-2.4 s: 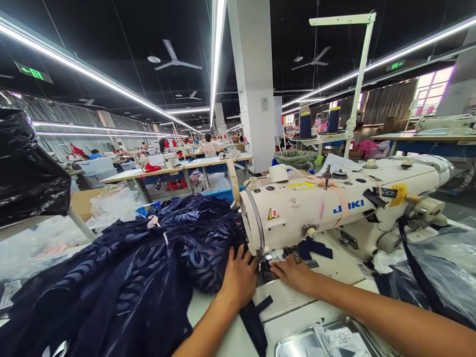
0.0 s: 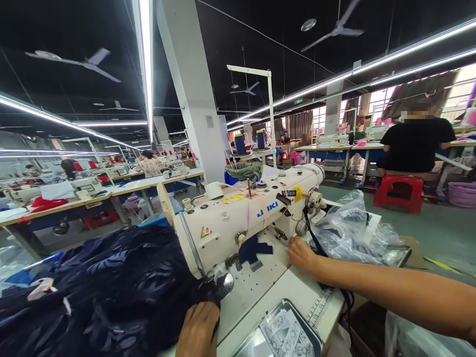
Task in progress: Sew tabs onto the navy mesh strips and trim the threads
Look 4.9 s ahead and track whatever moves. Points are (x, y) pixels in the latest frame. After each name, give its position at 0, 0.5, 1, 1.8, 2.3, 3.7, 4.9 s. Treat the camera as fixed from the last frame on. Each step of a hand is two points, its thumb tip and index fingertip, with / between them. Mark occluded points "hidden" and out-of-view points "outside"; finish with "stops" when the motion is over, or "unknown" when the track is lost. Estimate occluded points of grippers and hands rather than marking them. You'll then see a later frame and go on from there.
navy leaf-patterned mesh garment: (152, 302) (145, 314) (147, 313) (148, 322) (147, 329) stops
small navy fabric tab: hidden hidden (294, 242) (239, 294) (222, 304) (217, 301) (215, 292)
left hand: (201, 331)/(219, 325) (211, 335)/(225, 322) (208, 337)/(225, 322) (210, 352)/(228, 328) outside/(230, 327) (217, 344)/(233, 323) (219, 322)/(228, 304)

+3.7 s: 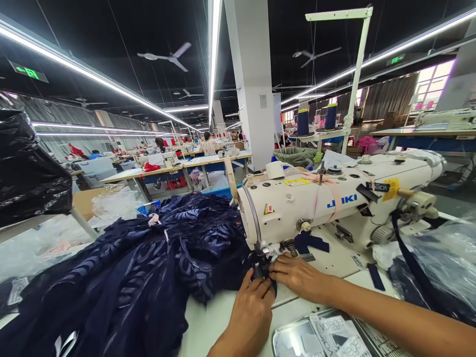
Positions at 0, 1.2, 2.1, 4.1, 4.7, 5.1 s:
navy leaf-patterned mesh garment: (208, 266) (210, 266) (210, 263) (202, 259) (204, 252) (207, 250)
left hand: (263, 303)/(278, 293) (264, 286)/(273, 275) (254, 282)/(268, 276) (250, 273)/(253, 270) (244, 268)/(255, 260) (244, 266)/(256, 257)
right hand: (277, 278)/(270, 281) (279, 265)/(264, 265) (277, 271)/(266, 273) (270, 253)/(262, 253) (271, 265)/(267, 261) (269, 264)/(266, 260)

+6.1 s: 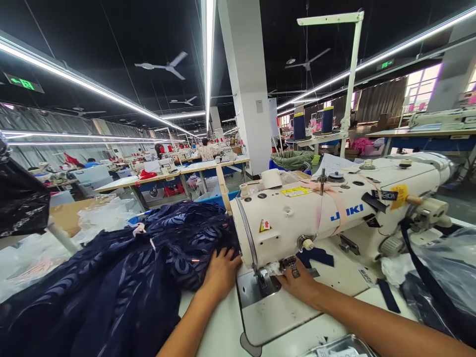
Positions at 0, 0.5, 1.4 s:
navy leaf-patterned mesh garment: (195, 256) (195, 240) (185, 261)
left hand: (232, 267)/(243, 258) (212, 261)/(218, 259) (215, 328)/(221, 334)

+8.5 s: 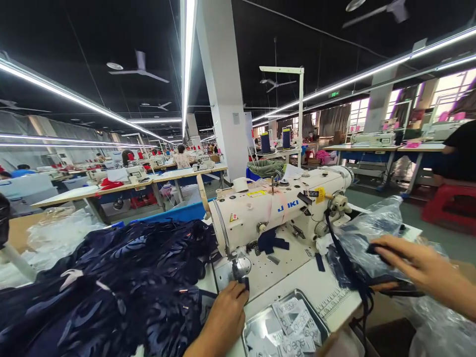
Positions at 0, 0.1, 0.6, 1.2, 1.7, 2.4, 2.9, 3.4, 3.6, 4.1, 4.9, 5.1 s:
navy leaf-patterned mesh garment: (152, 317) (157, 311) (161, 314) (162, 320) stops
small navy fabric tab: (373, 249) (321, 260) (253, 266) (246, 284) (245, 285) (245, 283) (245, 283) (241, 281) (240, 278) (238, 275) stops
left hand: (235, 309)/(251, 298) (234, 308)/(250, 296) (238, 308)/(251, 295) (237, 313)/(251, 302) (240, 318)/(248, 311) (240, 315)/(250, 308) (238, 314)/(250, 303) (240, 304)/(243, 285) (242, 300)/(242, 281) (245, 297)/(242, 278) (242, 287)/(240, 274) (239, 285)/(240, 273)
right hand: (374, 255)/(365, 252) (323, 256)/(321, 262) (257, 271)/(259, 275) (251, 274)/(250, 279) (246, 276)/(249, 282) (246, 275)/(246, 281) (248, 279)/(245, 287) (252, 280)/(244, 281) (251, 278)/(243, 278) (252, 275)/(241, 275) (253, 269)/(240, 272) (252, 269)/(240, 271)

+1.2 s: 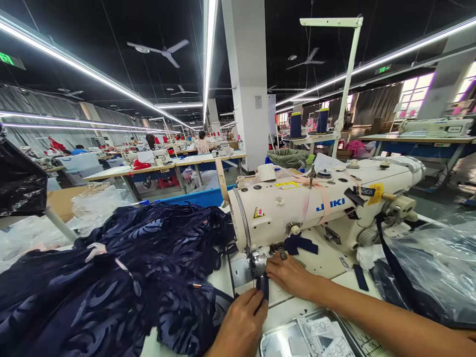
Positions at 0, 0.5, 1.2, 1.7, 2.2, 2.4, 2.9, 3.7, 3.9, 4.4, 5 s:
navy leaf-patterned mesh garment: (175, 307) (174, 308) (175, 308) (175, 308) (173, 309) (174, 306) (175, 306) (176, 306) (175, 305) (171, 294) (172, 297)
small navy fabric tab: (264, 283) (263, 284) (263, 282) (263, 282) (258, 279) (257, 275) (255, 272) (253, 268) (254, 268) (253, 271) (255, 267)
left hand: (253, 315)/(269, 305) (256, 321)/(265, 314) (256, 318)/(269, 312) (254, 316)/(268, 307) (257, 306)/(260, 284) (259, 301)/(260, 279) (263, 299)/(259, 276) (258, 285)/(257, 269) (256, 282)/(257, 269) (238, 286)/(253, 280) (248, 280)/(258, 277)
right hand: (270, 273)/(268, 278) (264, 274)/(267, 282) (264, 273)/(264, 280) (267, 279)/(263, 286) (271, 280)/(262, 278) (270, 277)/(260, 275) (271, 274)/(258, 271) (272, 268)/(257, 267) (272, 268)/(257, 266) (264, 279)/(259, 279) (266, 271)/(259, 272)

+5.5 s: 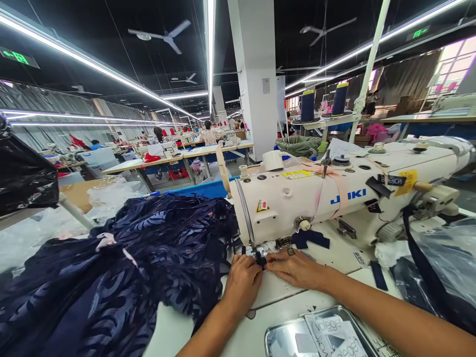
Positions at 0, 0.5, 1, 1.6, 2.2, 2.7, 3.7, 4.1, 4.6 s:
navy leaf-patterned mesh garment: (177, 285) (177, 286) (177, 285) (176, 277) (180, 273) (180, 270) (181, 267) (182, 272) hidden
left hand: (258, 268)/(263, 277) (253, 279)/(264, 274) (240, 290)/(262, 273) (238, 276)/(259, 263) (241, 270)/(246, 256) (240, 267)/(250, 256) (242, 258)/(249, 254) (227, 309)/(233, 310) unknown
right hand: (274, 270)/(265, 272) (274, 270)/(266, 272) (275, 270)/(267, 272) (272, 268)/(261, 263) (267, 255)/(264, 254) (268, 260)/(264, 257) (265, 257)/(261, 254) (270, 247)/(270, 257) (277, 248)/(275, 252)

